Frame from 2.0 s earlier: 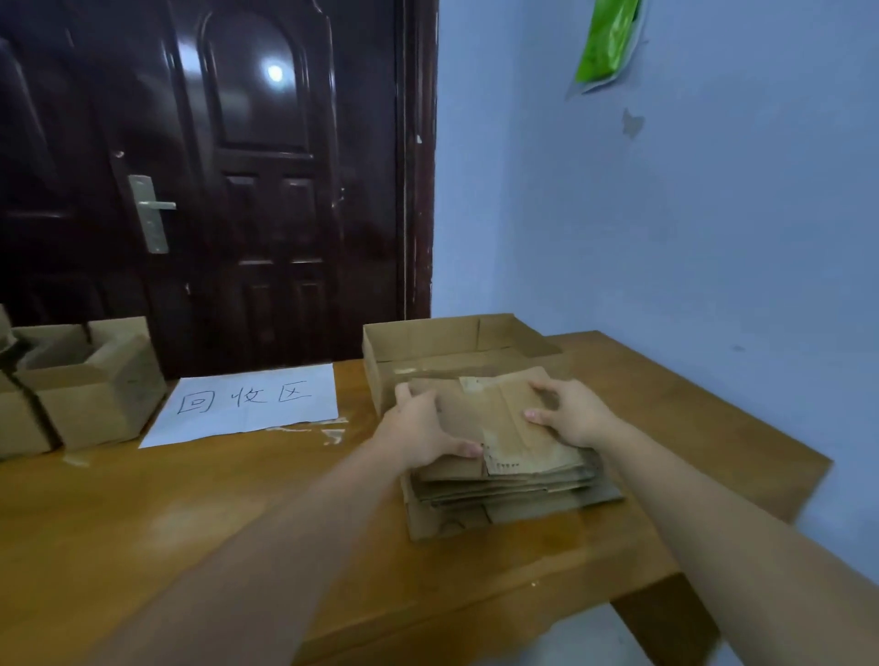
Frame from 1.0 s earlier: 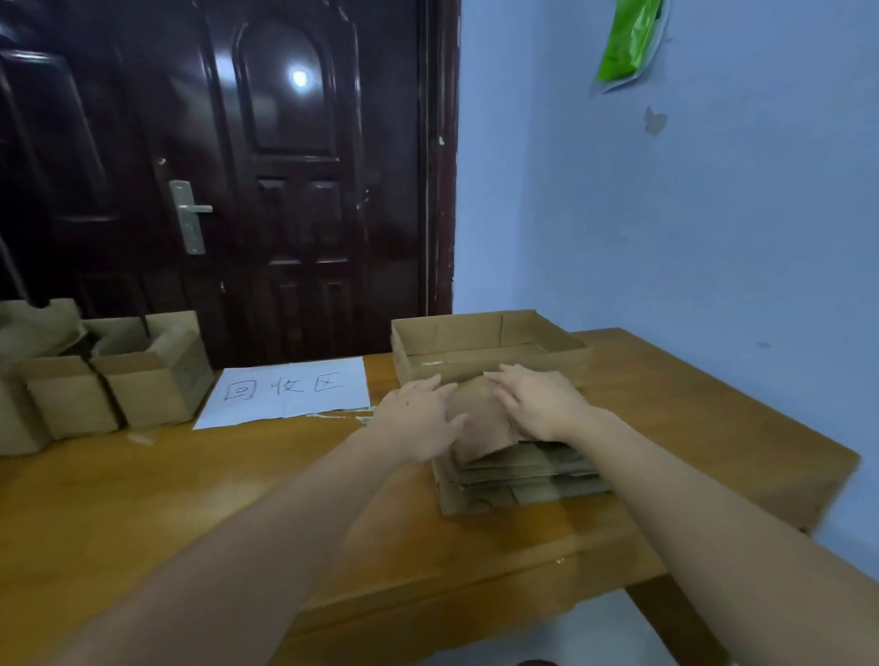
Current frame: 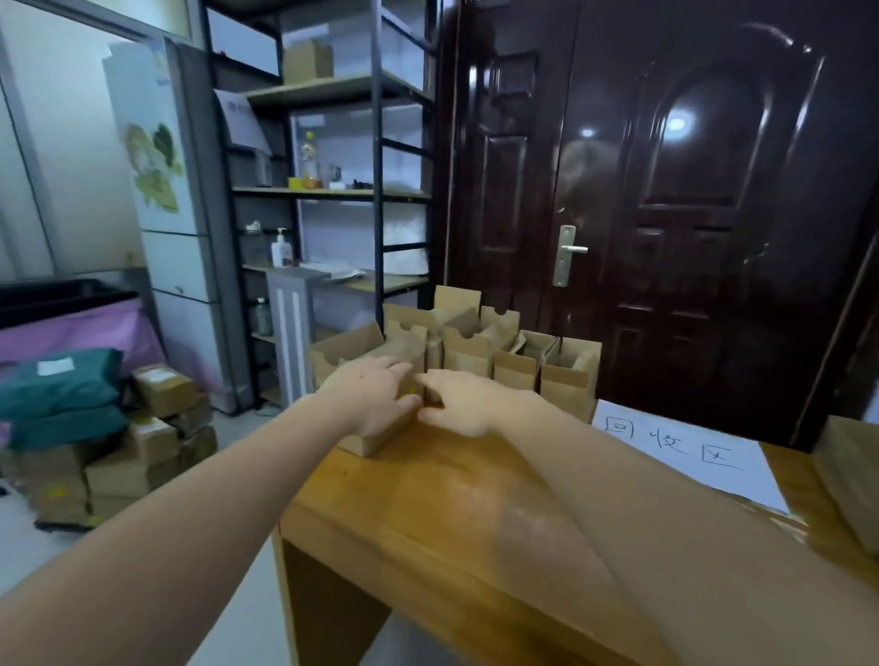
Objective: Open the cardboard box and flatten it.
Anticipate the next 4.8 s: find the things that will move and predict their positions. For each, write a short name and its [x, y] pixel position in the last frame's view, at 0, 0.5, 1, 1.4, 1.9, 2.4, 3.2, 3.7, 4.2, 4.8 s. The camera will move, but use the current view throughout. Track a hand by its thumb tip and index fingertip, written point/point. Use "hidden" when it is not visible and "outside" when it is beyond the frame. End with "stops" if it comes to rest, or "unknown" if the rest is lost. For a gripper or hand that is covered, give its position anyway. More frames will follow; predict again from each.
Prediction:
cardboard box with yellow fragile sticker: [360, 391] [357, 403] [424, 429] [579, 464] [684, 485] [684, 492] [684, 513] [698, 512] [687, 502] [685, 500]
left hand: [420, 394]/[410, 360] [336, 385]/[342, 363] [429, 416]/[420, 385] [582, 469]/[556, 466] [715, 502]/[694, 503] [708, 499]/[704, 486] [628, 546]/[611, 475] [655, 517]/[666, 426] [598, 485]/[596, 447] [652, 519]/[605, 450]
right hand: [418, 410]/[419, 371] [355, 370]/[352, 369] [456, 404]/[466, 411] [657, 463]/[665, 469] [700, 556]/[759, 486] [685, 537]/[789, 476] [781, 602]/[780, 542] [824, 564]/[851, 464] [873, 510]/[833, 524] [783, 542]/[810, 520]

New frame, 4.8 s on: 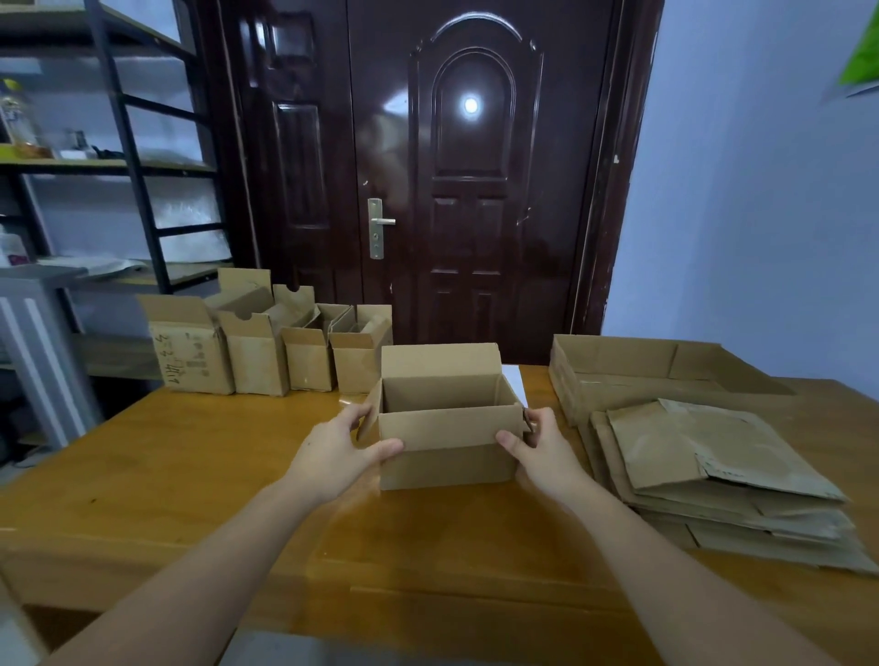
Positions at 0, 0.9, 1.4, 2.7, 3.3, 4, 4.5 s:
cardboard box with yellow fragile sticker: [446, 423] [441, 386] [451, 462] [488, 471] stops
strip of clear packing tape: hidden [442, 351] [442, 396] [484, 415] [487, 422] stops
left hand: [402, 445]/[371, 398] [411, 405]/[382, 345] [413, 456]/[393, 389] [487, 513]/[487, 443] [487, 505]/[479, 445] [486, 494]/[477, 449] [489, 489]/[476, 451]
right hand: [497, 434]/[517, 412] [515, 358]/[522, 352] [498, 393]/[498, 399] [502, 504]/[497, 437] [496, 511]/[503, 444] [499, 495]/[504, 446] [502, 491]/[502, 444]

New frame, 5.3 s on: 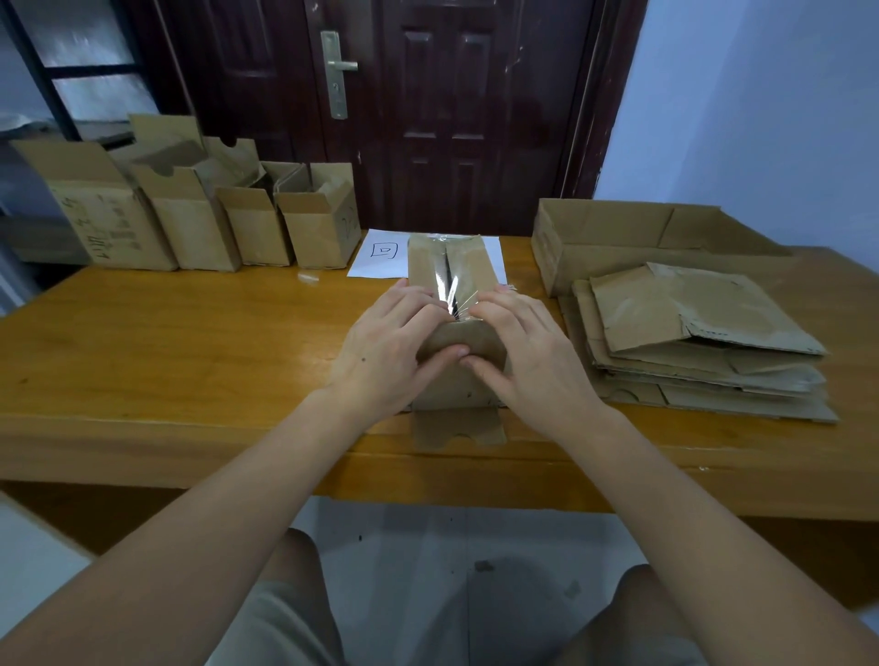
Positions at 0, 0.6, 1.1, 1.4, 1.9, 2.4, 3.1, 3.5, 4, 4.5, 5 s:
cardboard box with yellow fragile sticker: [457, 336] [456, 336] [458, 336] [457, 337] [457, 336] [456, 336] [460, 338] [461, 337] [459, 337] [450, 333] [427, 346]
strip of clear packing tape: [452, 287] [455, 288] [457, 287] [455, 288] [455, 289] [460, 298] [461, 285] [463, 285] [465, 284] [452, 281] [410, 284]
left hand: [462, 341]/[442, 319] [446, 350]/[450, 336] [454, 354]/[453, 334] [446, 348]/[444, 347] [444, 344]/[446, 337] [449, 353]/[442, 314] [452, 309]/[452, 299] [458, 301]/[460, 293] [455, 298]/[455, 286] [484, 345]/[451, 322] [372, 324]/[374, 283]
right hand: [465, 354]/[475, 307] [472, 349]/[478, 311] [472, 352]/[470, 348] [468, 360]/[471, 344] [476, 345]/[475, 341] [483, 333]/[475, 326] [487, 305]/[475, 303] [488, 296]/[475, 300] [471, 315]/[463, 287] [461, 306]/[459, 303] [447, 311]/[459, 288]

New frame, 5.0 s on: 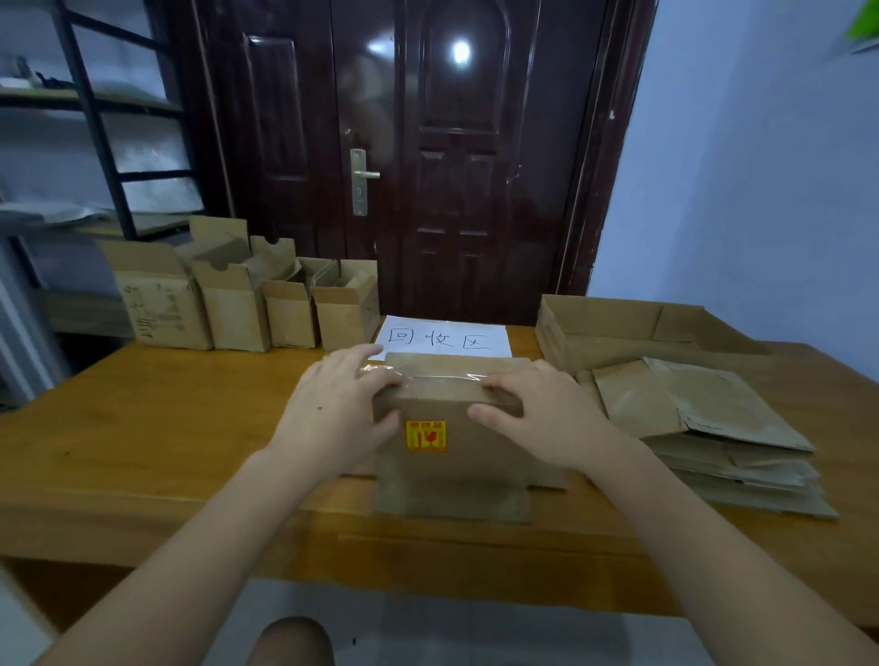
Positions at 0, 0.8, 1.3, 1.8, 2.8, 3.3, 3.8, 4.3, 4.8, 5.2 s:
cardboard box with yellow fragile sticker: [450, 433] [452, 457] [448, 447] [450, 448] [451, 448] [449, 446] [450, 437] [460, 433] stops
strip of clear packing tape: [437, 376] [448, 416] [437, 389] [446, 394] [449, 372] [447, 377] [453, 394] [461, 390] [458, 404] [457, 426]
left hand: [402, 411]/[404, 374] [426, 369]/[436, 340] [425, 342]/[426, 313] [427, 342]/[431, 334] [436, 350]/[434, 357] [449, 369]/[443, 376] [451, 394]/[446, 382] [459, 393]/[460, 370] [463, 411]/[458, 395] [445, 430]/[450, 427]
right hand: [472, 402]/[479, 380] [429, 351]/[427, 353] [432, 330]/[446, 310] [443, 350]/[441, 346] [445, 364]/[444, 349] [449, 375]/[445, 372] [457, 374]/[459, 383] [471, 394]/[470, 379] [463, 420]/[452, 396] [452, 440]/[454, 420]

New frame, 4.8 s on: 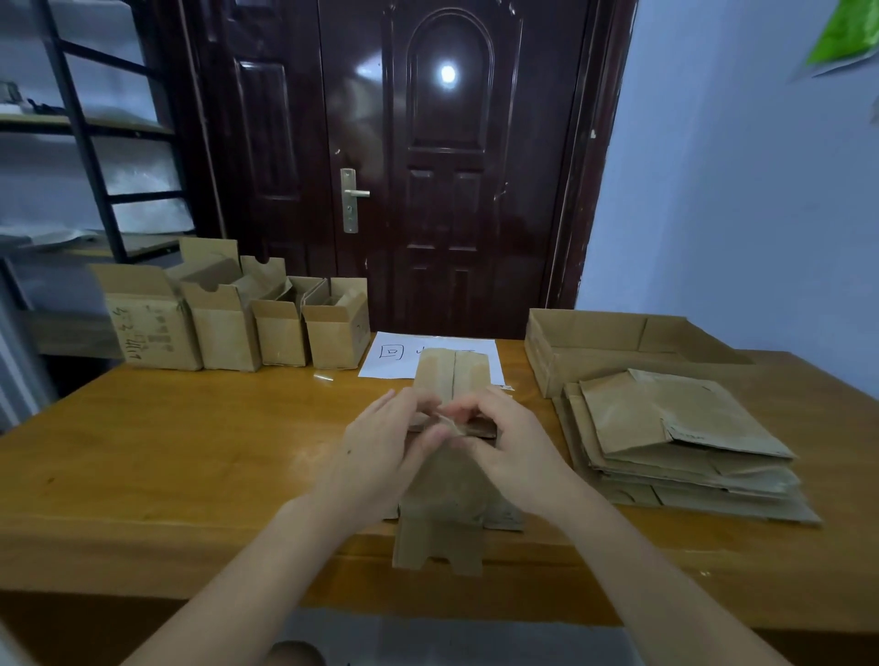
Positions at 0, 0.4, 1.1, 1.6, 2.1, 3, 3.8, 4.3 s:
cardboard box with yellow fragile sticker: [449, 448] [447, 454] [446, 451] [444, 444] [444, 444] [444, 444] [460, 451] [479, 454]
strip of clear packing tape: [445, 420] [445, 442] [441, 422] [502, 329] [551, 317] hidden hidden hidden
left hand: [450, 427]/[445, 411] [433, 446]/[438, 443] [446, 425]/[449, 424] [501, 327]/[485, 345] [550, 315]/[536, 338] [435, 345]/[434, 332] [432, 425]/[459, 389] [516, 443]/[496, 418]
right hand: [450, 436]/[440, 413] [440, 456]/[441, 436] [451, 441]/[433, 406] [506, 331]/[502, 325] [545, 323]/[548, 311] [472, 347]/[468, 319] [491, 413]/[457, 390] [512, 390]/[525, 369]

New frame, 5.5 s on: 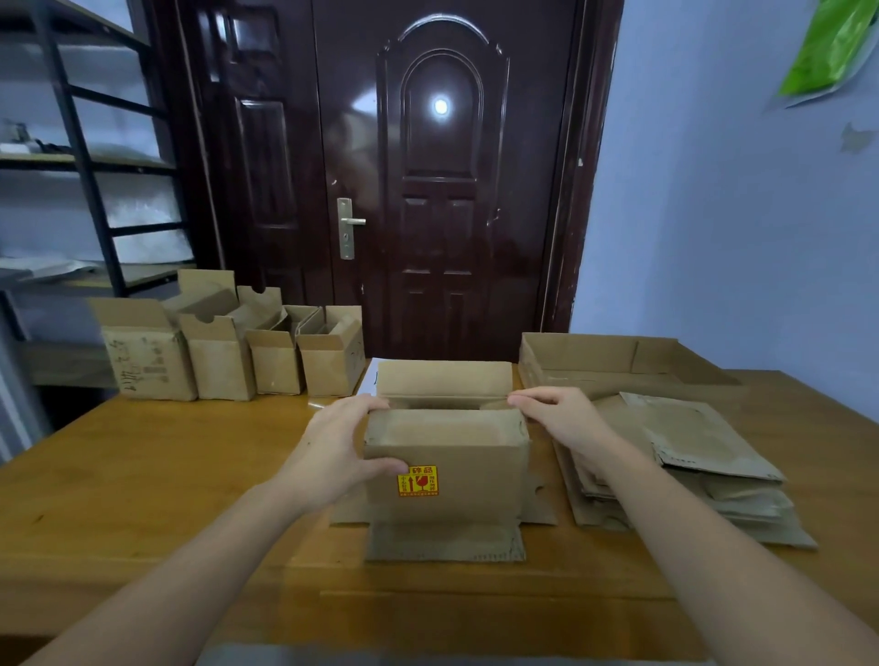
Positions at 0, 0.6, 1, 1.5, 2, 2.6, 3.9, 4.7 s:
cardboard box with yellow fragile sticker: [444, 460] [435, 458] [433, 459] [425, 459] [429, 460] [420, 479] [421, 495] [424, 495]
left hand: [406, 465]/[394, 405] [383, 434]/[377, 417] [421, 423]/[371, 399] [340, 373]/[343, 390] [373, 463]/[365, 435] [352, 438]/[344, 416] [342, 528]/[362, 436] [351, 525]/[365, 437]
right hand: [512, 396]/[507, 391] [477, 425]/[497, 389] [469, 418]/[501, 393] [522, 399]/[514, 404] [506, 422]/[470, 437] [482, 454]/[455, 447] [500, 522]/[483, 435] [502, 518]/[485, 438]

